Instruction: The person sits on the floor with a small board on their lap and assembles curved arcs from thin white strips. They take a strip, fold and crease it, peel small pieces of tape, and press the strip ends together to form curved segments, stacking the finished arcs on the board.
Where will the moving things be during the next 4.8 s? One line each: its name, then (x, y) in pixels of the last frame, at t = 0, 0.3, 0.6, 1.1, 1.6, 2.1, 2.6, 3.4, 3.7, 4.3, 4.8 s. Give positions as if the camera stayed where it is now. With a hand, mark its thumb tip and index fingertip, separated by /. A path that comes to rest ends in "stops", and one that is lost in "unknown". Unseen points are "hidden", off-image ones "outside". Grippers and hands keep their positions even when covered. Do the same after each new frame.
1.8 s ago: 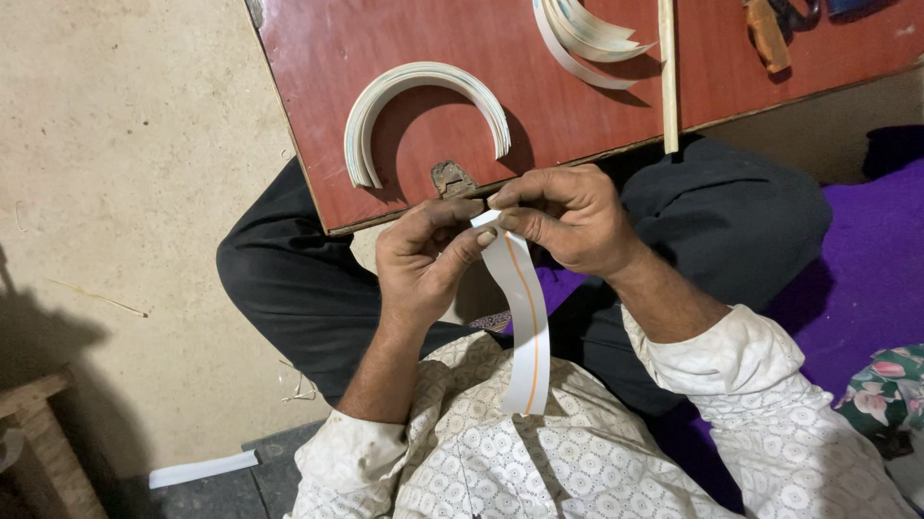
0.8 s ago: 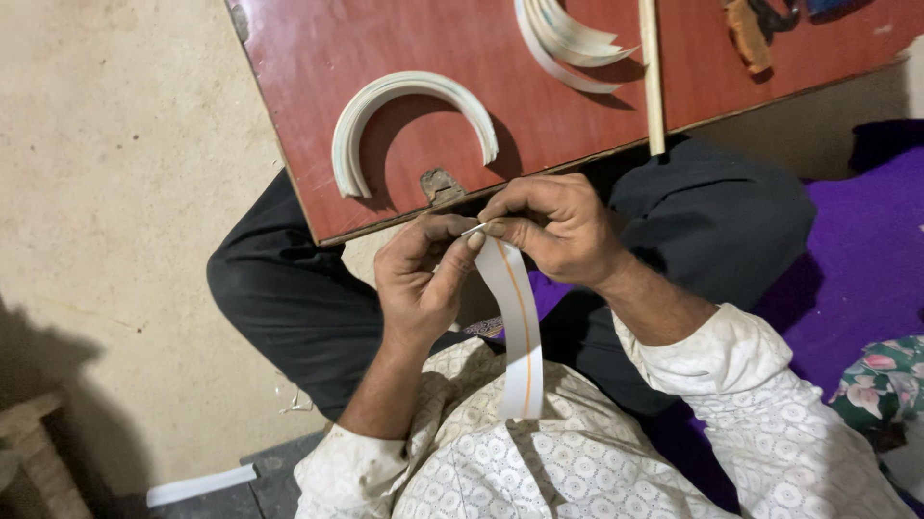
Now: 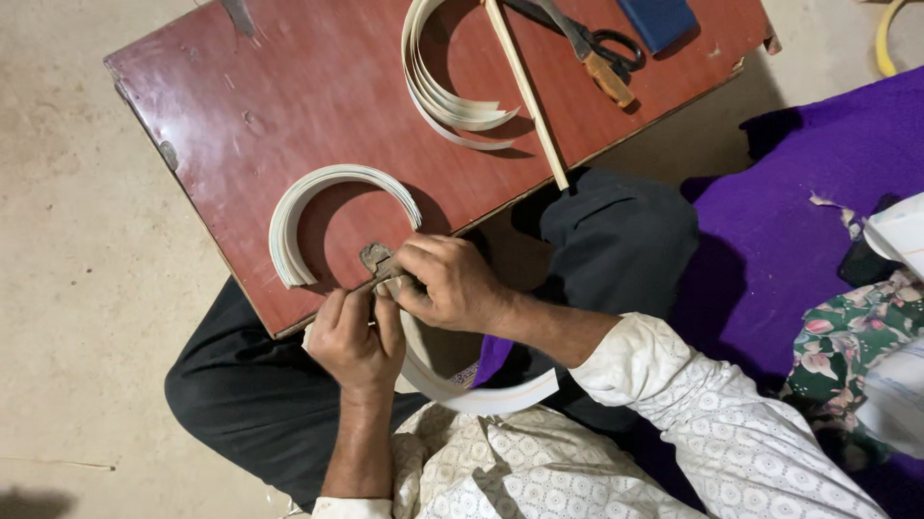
white strip with orange line: (459, 398) (405, 323) (441, 336) (467, 335) (420, 305) (425, 319) (290, 261) (457, 272) (382, 301) (430, 79) (383, 102)
left hand: (379, 282)/(376, 285) (325, 291)/(334, 287) (402, 299)/(413, 299) (408, 303)/(421, 295) (418, 305)/(407, 306) (411, 288)/(398, 304) (329, 321)/(332, 320) (447, 357)/(447, 338) (298, 330)/(298, 320) (365, 301)/(373, 288) (411, 333)/(417, 322)
right hand: (397, 282)/(404, 273) (430, 232)/(422, 226) (421, 289)/(402, 278) (434, 287)/(425, 277) (427, 293)/(413, 285) (414, 279)/(409, 267) (443, 237)/(433, 210) (451, 301)/(408, 271) (449, 315)/(424, 290) (457, 120)/(457, 107) (427, 152)/(430, 151)

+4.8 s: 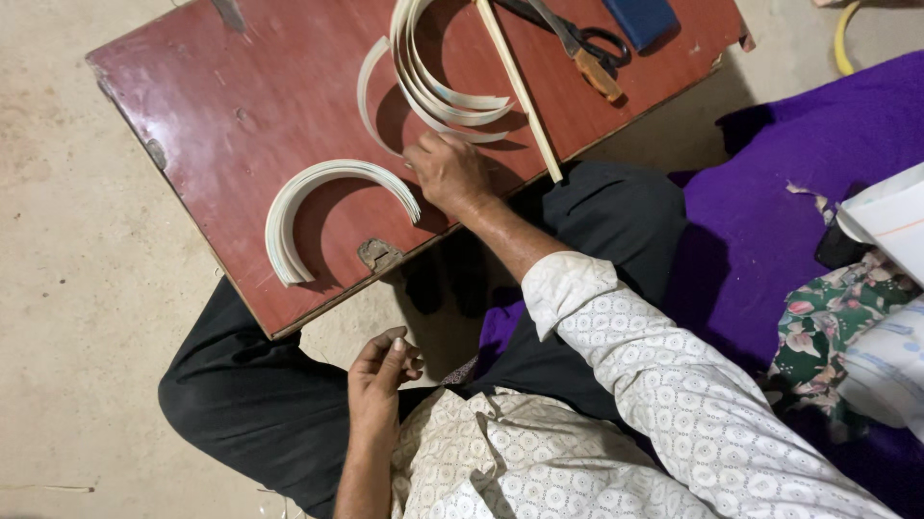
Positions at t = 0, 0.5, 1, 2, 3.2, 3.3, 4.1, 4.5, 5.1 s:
white strip with orange line: (365, 112) (384, 104) (388, 108) (380, 110) (374, 153) (371, 149) (405, 118) hidden hidden
left hand: (399, 343)/(405, 332) (407, 348)/(413, 339) (408, 350)/(414, 343) (409, 346)/(413, 338) (373, 42)/(358, 44) (391, 25)/(368, 25) (386, 99)/(357, 88) (430, 83)/(391, 58) (424, 288)/(406, 257)
right hand: (410, 161)/(414, 160) (416, 139)/(419, 140) (428, 142)/(422, 140) (403, 116)/(410, 124) (427, 188)/(418, 179) (426, 193)/(419, 183) (438, 148)/(441, 135) (428, 139)/(433, 126) (486, 32)/outside

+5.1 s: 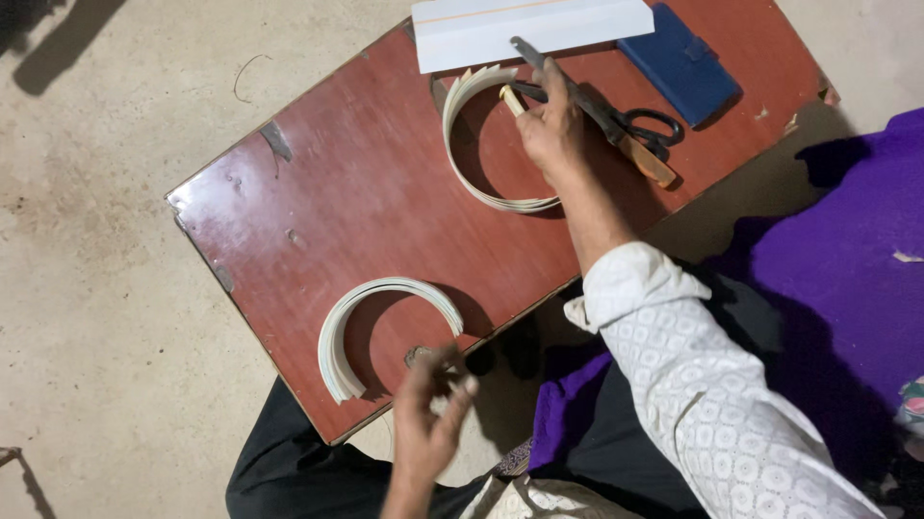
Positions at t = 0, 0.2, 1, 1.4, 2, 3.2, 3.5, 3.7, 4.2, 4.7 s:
loose stack of curved white strips: (455, 161) (457, 160) (458, 163) (450, 163) (441, 179) (449, 215) (449, 215) (460, 220) (437, 225) (462, 213)
left hand: (471, 386)/(453, 350) (493, 432)/(481, 403) (498, 436)/(488, 407) (497, 434)/(488, 406) (497, 436)/(487, 408) (483, 414)/(469, 385) (425, 245)/(390, 213) (420, 186)/(368, 143) (394, 160)/(388, 116) (363, 239)/(344, 220)
right hand: (524, 106)/(550, 39) (513, 107)/(526, 43) (501, 91)/(516, 33) (489, 86)/(497, 41) (449, 61)/(457, 59) (416, 107)/(426, 99) (526, 272)/(517, 225) (557, 221)/(555, 178) (576, 205)/(582, 161) (575, 190)/(579, 147)

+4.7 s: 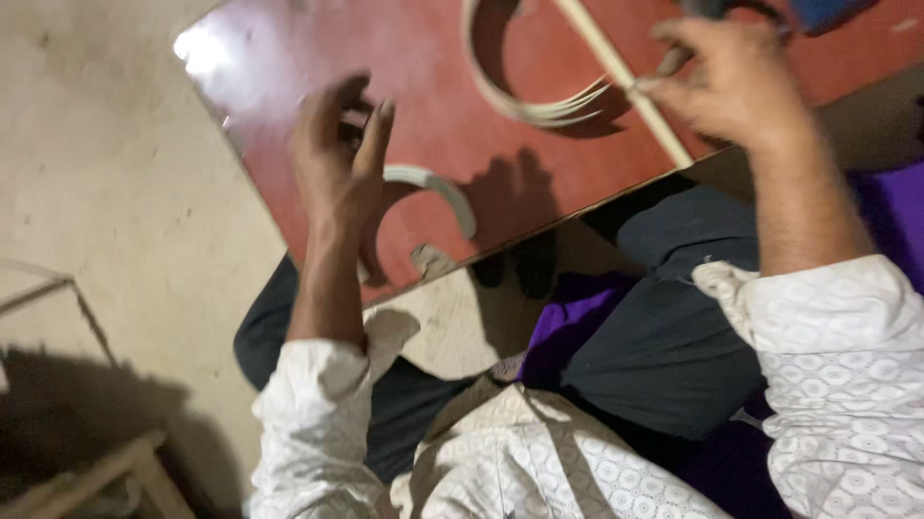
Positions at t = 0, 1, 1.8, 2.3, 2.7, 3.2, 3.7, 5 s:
white strip with blue mark: hidden hidden hidden hidden hidden (456, 189) (494, 367) (532, 434)
thick stack of curved white strips: (404, 174) (404, 174) (404, 174) (362, 183) (386, 153) stops
left hand: (383, 115)/(363, 89) (391, 268)/(358, 267) (377, 249)/(360, 248) (335, 268)/(312, 271) (414, 215)/(389, 183) (430, 187)/(424, 171) (439, 283)/(423, 284) (452, 319)/(452, 312)
right hand: (640, 93)/(659, 36) (503, 228)/(491, 174) (518, 227)/(504, 182) (459, 260)/(457, 226) (487, 216)/(489, 186) (497, 201)/(503, 174) (509, 297)/(471, 219) (479, 301)/(465, 288)

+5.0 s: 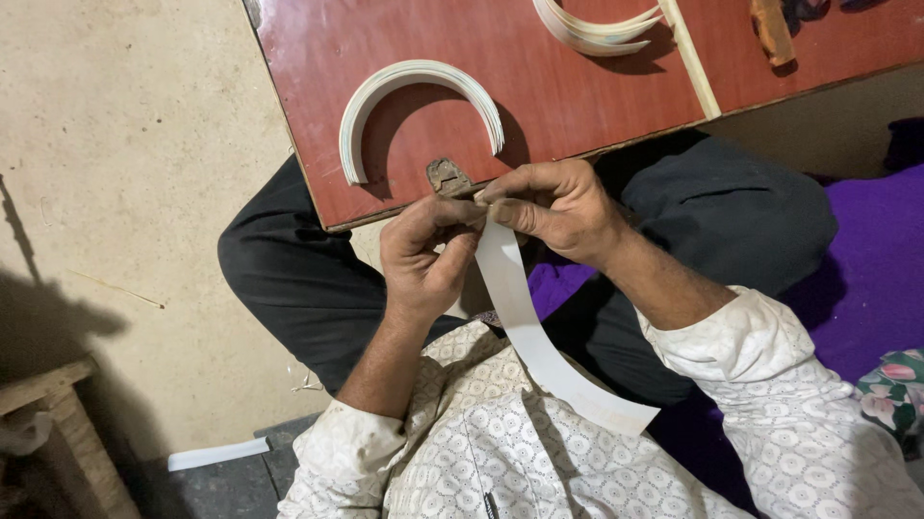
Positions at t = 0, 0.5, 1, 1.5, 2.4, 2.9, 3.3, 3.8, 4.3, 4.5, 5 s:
white strip with blue mark: (534, 349) (535, 348) (537, 347) (537, 350) (533, 352) (487, 262) (518, 307) (522, 292) (470, 259) (433, 169) (458, 206)
left hand: (469, 229)/(472, 219) (483, 230)/(471, 206) (481, 230)/(474, 214) (481, 231)/(477, 219) (471, 215)/(462, 225) (404, 216)/(409, 216) (457, 240)/(453, 236) (479, 247)/(468, 248) (417, 237)/(411, 252) (392, 225)/(400, 219) (372, 206)/(373, 195)
right hand: (501, 213)/(488, 200) (502, 215)/(492, 195) (503, 217)/(497, 202) (498, 218)/(497, 214) (488, 217)/(483, 200) (508, 191)/(499, 174) (488, 254)/(482, 233) (496, 245)/(488, 233) (556, 133)/(561, 125) (537, 171)/(530, 127) (517, 221)/(508, 204)

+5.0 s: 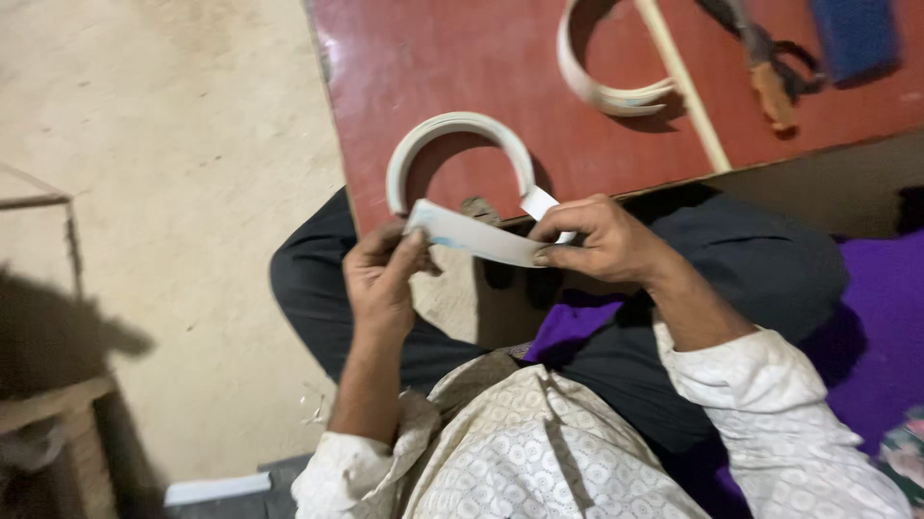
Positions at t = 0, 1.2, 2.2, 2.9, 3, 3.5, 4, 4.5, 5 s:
white strip with blue mark: (491, 244) (569, 41) hidden hidden hidden hidden hidden hidden hidden
white strip with blue mark: hidden hidden hidden hidden hidden hidden hidden (505, 159) (463, 172)
loose stack of curved white strips: (582, 84) (564, 16) (585, 87) stops
left hand: (414, 238)/(416, 229) (469, 284)/(472, 282) (512, 180)/(502, 189) (518, 170)/(512, 186) (518, 169)/(514, 185) (514, 168)/(513, 181) (522, 181)/(515, 194) (510, 187)/(510, 190) (498, 227)/(490, 199)
right hand: (544, 260)/(536, 244) (565, 47)/(584, 32) (556, 202)/(566, 189) (554, 209)/(565, 193) (554, 210)/(564, 194) (554, 209)/(565, 194) (553, 210)/(563, 194) (552, 210)/(562, 197) (530, 235)/(514, 211)

